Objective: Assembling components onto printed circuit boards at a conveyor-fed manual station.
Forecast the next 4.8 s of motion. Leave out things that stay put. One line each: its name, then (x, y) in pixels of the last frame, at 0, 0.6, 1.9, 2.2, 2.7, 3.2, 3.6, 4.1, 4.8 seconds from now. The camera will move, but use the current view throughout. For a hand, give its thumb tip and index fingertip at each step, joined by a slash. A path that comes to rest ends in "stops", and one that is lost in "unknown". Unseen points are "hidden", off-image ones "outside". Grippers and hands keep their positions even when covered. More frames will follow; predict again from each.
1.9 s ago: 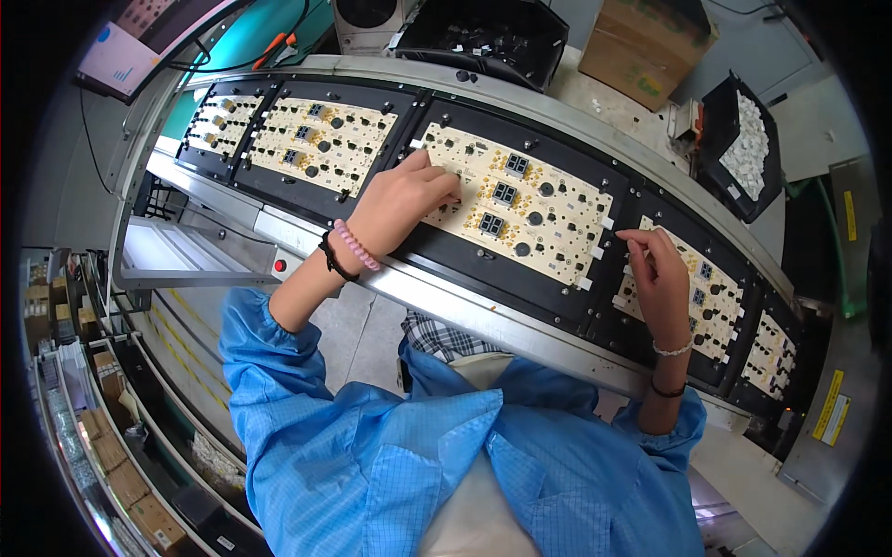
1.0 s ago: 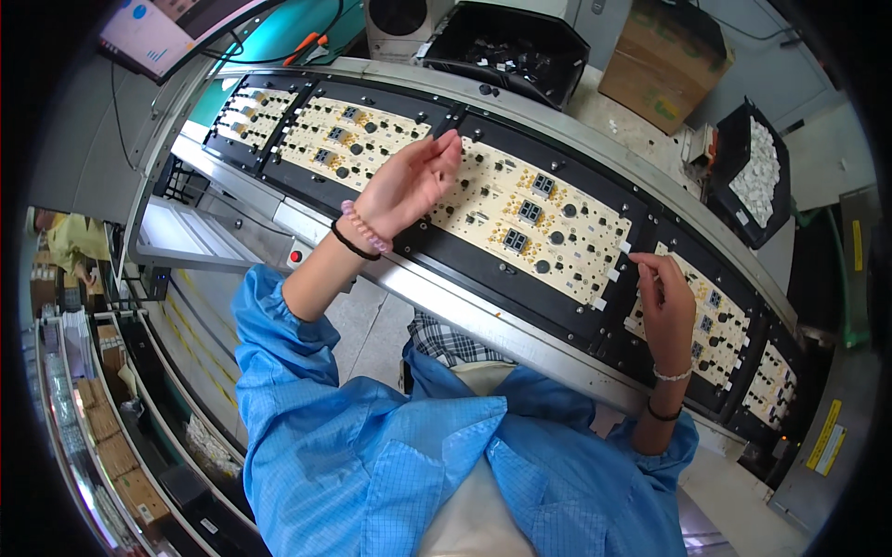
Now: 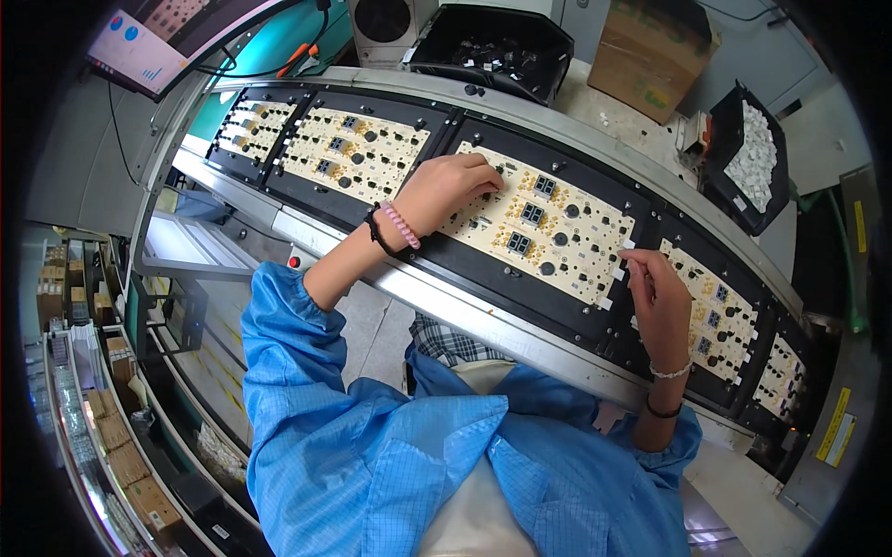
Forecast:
left hand: (490, 192)/(496, 184) (484, 186)/(498, 177) (436, 235)/(443, 182) (427, 263)/(431, 200) (457, 283)/(469, 215) (504, 295)/(521, 236) (501, 277)/(524, 227) (425, 242)/(428, 207) (421, 248)/(427, 228)
right hand: (633, 265)/(628, 254) (629, 262)/(622, 251) (612, 299)/(614, 269) (617, 319)/(618, 289) (598, 282)/(587, 260) (560, 205)/(554, 200) (592, 147)/(583, 155) (721, 128)/(727, 112) (724, 121)/(723, 108)

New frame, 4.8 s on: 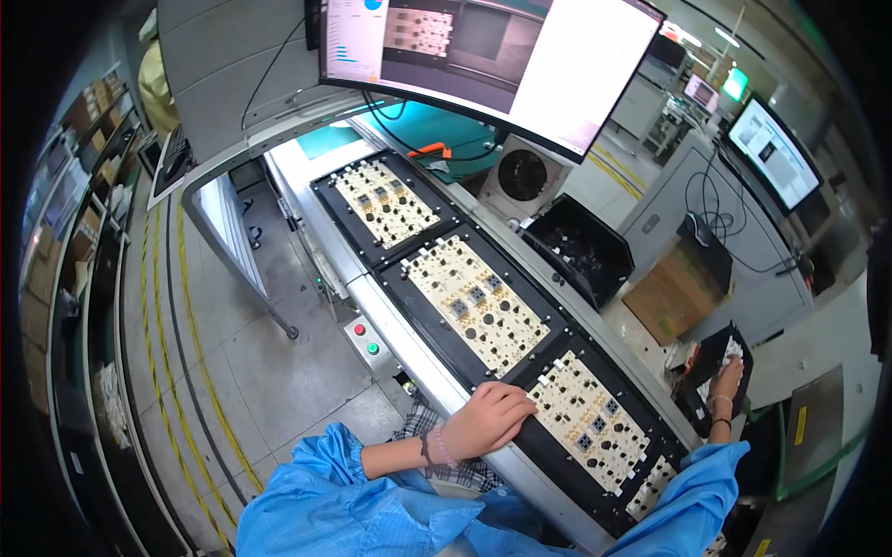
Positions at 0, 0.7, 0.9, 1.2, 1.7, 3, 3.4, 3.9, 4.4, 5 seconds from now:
handful of white connectors: (732, 355) (735, 372) (733, 407) (660, 466) (657, 458) (661, 451) (641, 427) (596, 395) hidden hidden
white plastic connector: hidden hidden hidden hidden (667, 446) (668, 435) (645, 412) (592, 376) (549, 355) (544, 344)
small black component: hidden hidden hidden hidden hidden (544, 214) (503, 214) (495, 209) (477, 201) (482, 205)
left hand: (519, 418)/(536, 408) (513, 413)/(529, 408) (523, 399)/(537, 399) (583, 281)/(585, 268) (563, 269)/(559, 264) (536, 210)/(543, 212) (490, 212)/(499, 214) (488, 206)/(499, 207) (468, 199)/(482, 199) (474, 205)/(482, 210)
right hand: (727, 367)/(730, 356) (741, 361)/(737, 354) (743, 391)/(738, 379) (671, 448)/(668, 441) (672, 446)/(668, 436) (678, 436)/(670, 426) (655, 413)/(641, 404) (598, 377)/(589, 368) (554, 362)/(561, 356) (547, 347)/(554, 346)

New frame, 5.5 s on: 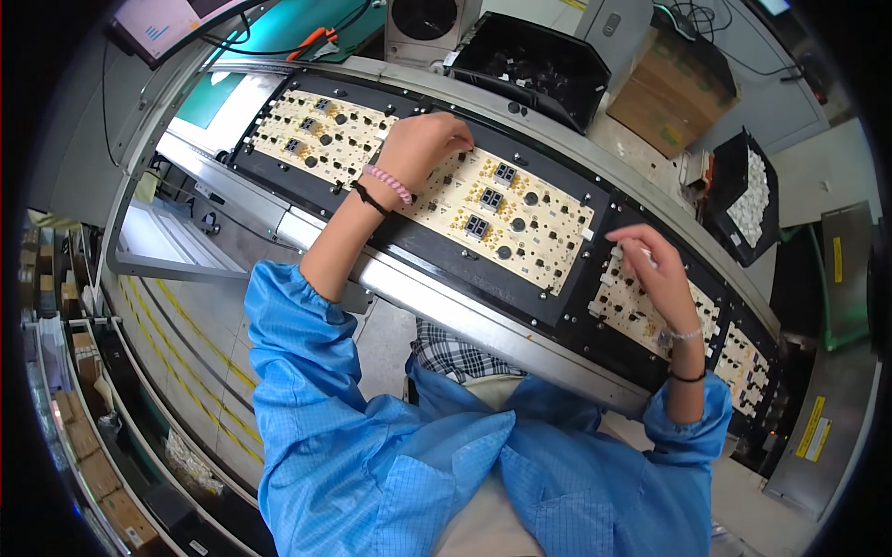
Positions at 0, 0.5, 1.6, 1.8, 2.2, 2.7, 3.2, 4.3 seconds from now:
handful of white connectors: (647, 256) (660, 259) (610, 252) (617, 264) hidden hidden hidden hidden
white plastic connector: hidden (657, 234) (573, 231) (573, 231) (562, 245) (563, 246) (560, 230) (560, 230)
small black component: hidden hidden (438, 91) (427, 83) (422, 89) (424, 88) (463, 163) (466, 181)
left hand: (467, 145)/(465, 141) (467, 149)/(466, 146) (425, 95)/(445, 88) (410, 90)/(431, 78) (411, 92)/(433, 90) (411, 92)/(427, 92) (453, 167)/(452, 161) (457, 183)/(462, 177)
right hand: (625, 243)/(617, 237) (665, 234)/(650, 218) (598, 241)/(592, 237) (595, 246)/(594, 238) (581, 266)/(588, 256) (570, 279)/(576, 268) (623, 244)/(607, 241) (606, 223)/(583, 224)

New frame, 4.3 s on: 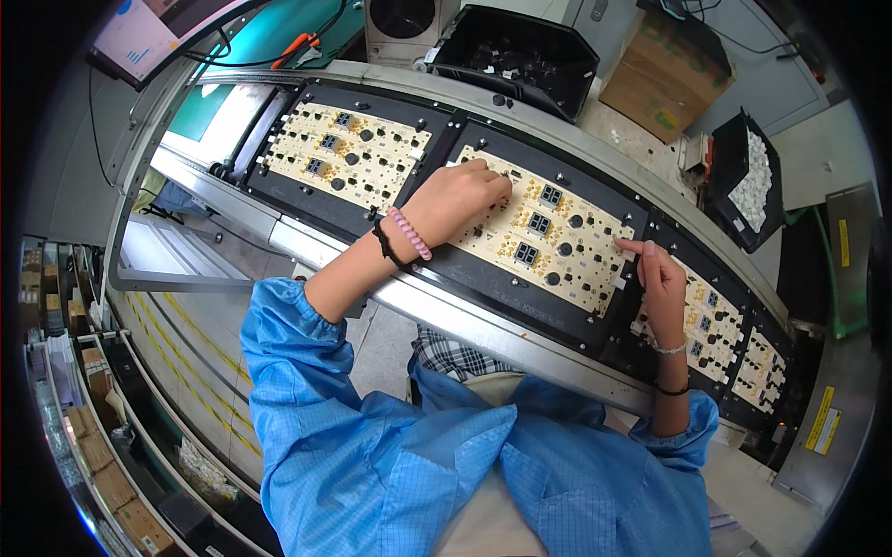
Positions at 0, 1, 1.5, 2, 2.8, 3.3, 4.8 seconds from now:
white plastic connector: hidden hidden (660, 242) (634, 232) (615, 227) (614, 244) hidden
left hand: (496, 201)/(501, 195) (413, 97)/(428, 85) (427, 96)/(445, 88) (433, 101)/(450, 97) (431, 95)/(443, 99) (432, 100)/(447, 104) (403, 104)/(409, 104)
right hand: (647, 243)/(623, 242) (675, 236)/(672, 242) (670, 219)/(653, 220) (644, 230)/(636, 236) (617, 230)/(610, 222) (618, 243)/(610, 238) (617, 274)/(620, 259)

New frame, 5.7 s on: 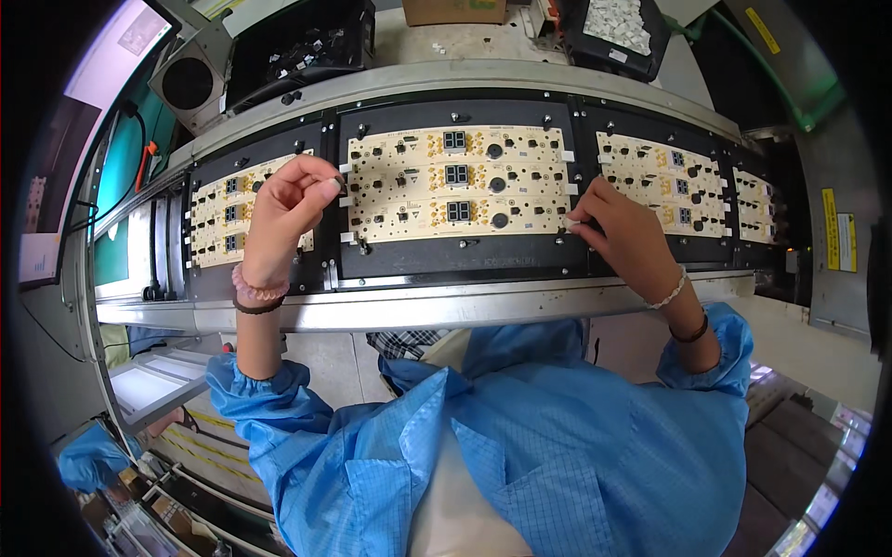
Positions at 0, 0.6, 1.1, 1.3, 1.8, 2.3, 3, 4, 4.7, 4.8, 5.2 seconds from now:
small black component: (339, 181) (412, 209) (411, 211) (411, 211) (411, 211) (411, 211) hidden hidden hidden hidden hidden
white plastic connector: hidden hidden hidden hidden hidden hidden hidden (463, 184) (461, 176) (439, 180) (319, 173)
left hand: (331, 184)/(334, 179) (403, 207)/(403, 200) (383, 216)/(403, 193) (330, 199)/(352, 157) (319, 221)/(350, 163) (327, 251)/(350, 196) (322, 275)/(353, 228) (193, 242)/(197, 228) (225, 184)/(223, 179) (225, 184)/(223, 182) (209, 182)/(211, 175)
right hand: (579, 228)/(584, 217) (604, 199)/(597, 194) (598, 191)/(590, 189) (602, 175)/(586, 148) (572, 189)/(562, 150) (580, 230)/(560, 187) (595, 229)/(577, 219) (457, 188)/(452, 179) (462, 185)/(449, 178) (440, 189)/(427, 186) (332, 171)/(303, 163)

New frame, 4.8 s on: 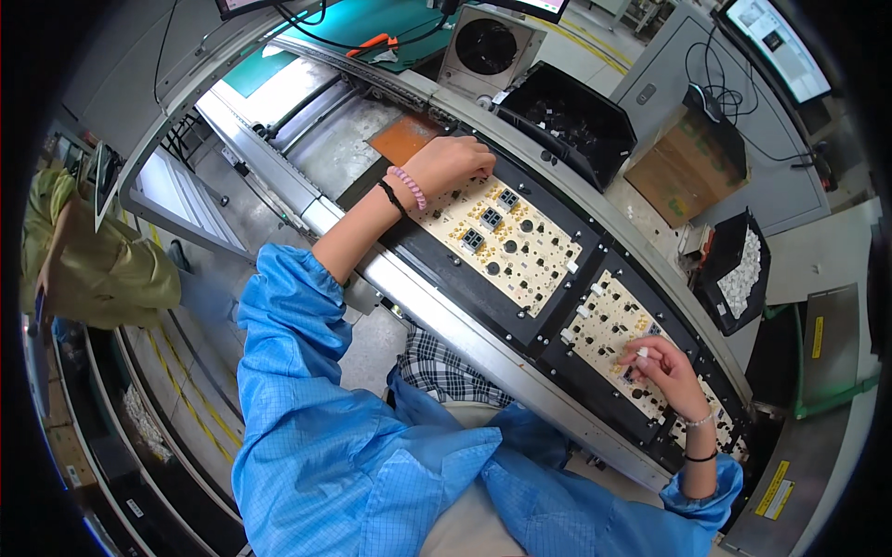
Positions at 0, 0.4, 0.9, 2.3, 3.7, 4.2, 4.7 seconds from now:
white plastic connector: (643, 352) (588, 275) (556, 285) hidden hidden hidden hidden
handful of white connectors: hidden hidden hidden hidden (732, 237) (721, 262) (708, 333)
left hand: (481, 174)/(481, 169) (483, 161)/(485, 156) (474, 150)/(478, 147) (440, 130)/(449, 131) (523, 122)/(504, 121) (488, 120)/(486, 111) (533, 134)/(527, 125)
right hand: (641, 358)/(630, 347) (596, 285)/(585, 258) (559, 289)/(564, 272) (729, 239)/(737, 237) (734, 236)/(733, 233) (727, 258)/(724, 245) (714, 328)/(712, 314)

